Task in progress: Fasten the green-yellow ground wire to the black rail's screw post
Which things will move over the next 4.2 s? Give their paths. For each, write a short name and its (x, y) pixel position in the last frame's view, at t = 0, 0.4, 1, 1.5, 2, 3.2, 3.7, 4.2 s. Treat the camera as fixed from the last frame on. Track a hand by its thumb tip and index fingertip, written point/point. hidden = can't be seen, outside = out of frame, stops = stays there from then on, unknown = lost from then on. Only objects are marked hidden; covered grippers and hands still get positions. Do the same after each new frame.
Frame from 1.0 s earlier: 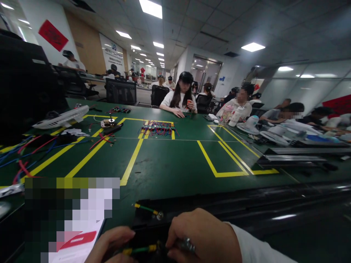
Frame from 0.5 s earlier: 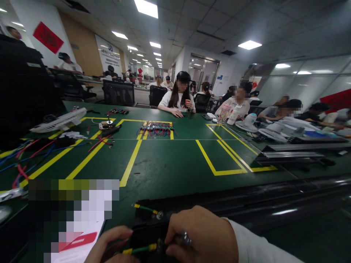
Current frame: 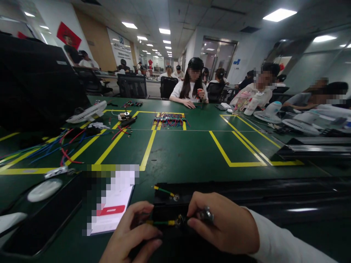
green-yellow ground wire with ring terminals: hidden (161, 224) (162, 234) (159, 232) (161, 237) (160, 236) (160, 234) (159, 233)
small metal hand tool: (205, 215) (205, 223) (204, 229) (204, 228) (202, 230) (202, 231) (207, 220) (201, 230)
right hand: (193, 223)/(190, 218) (193, 228)/(191, 223) (192, 239)/(188, 232) (191, 237)/(188, 230) (192, 240)/(187, 236) (191, 241)/(187, 235) (193, 225)/(193, 224) (186, 236)/(190, 233)

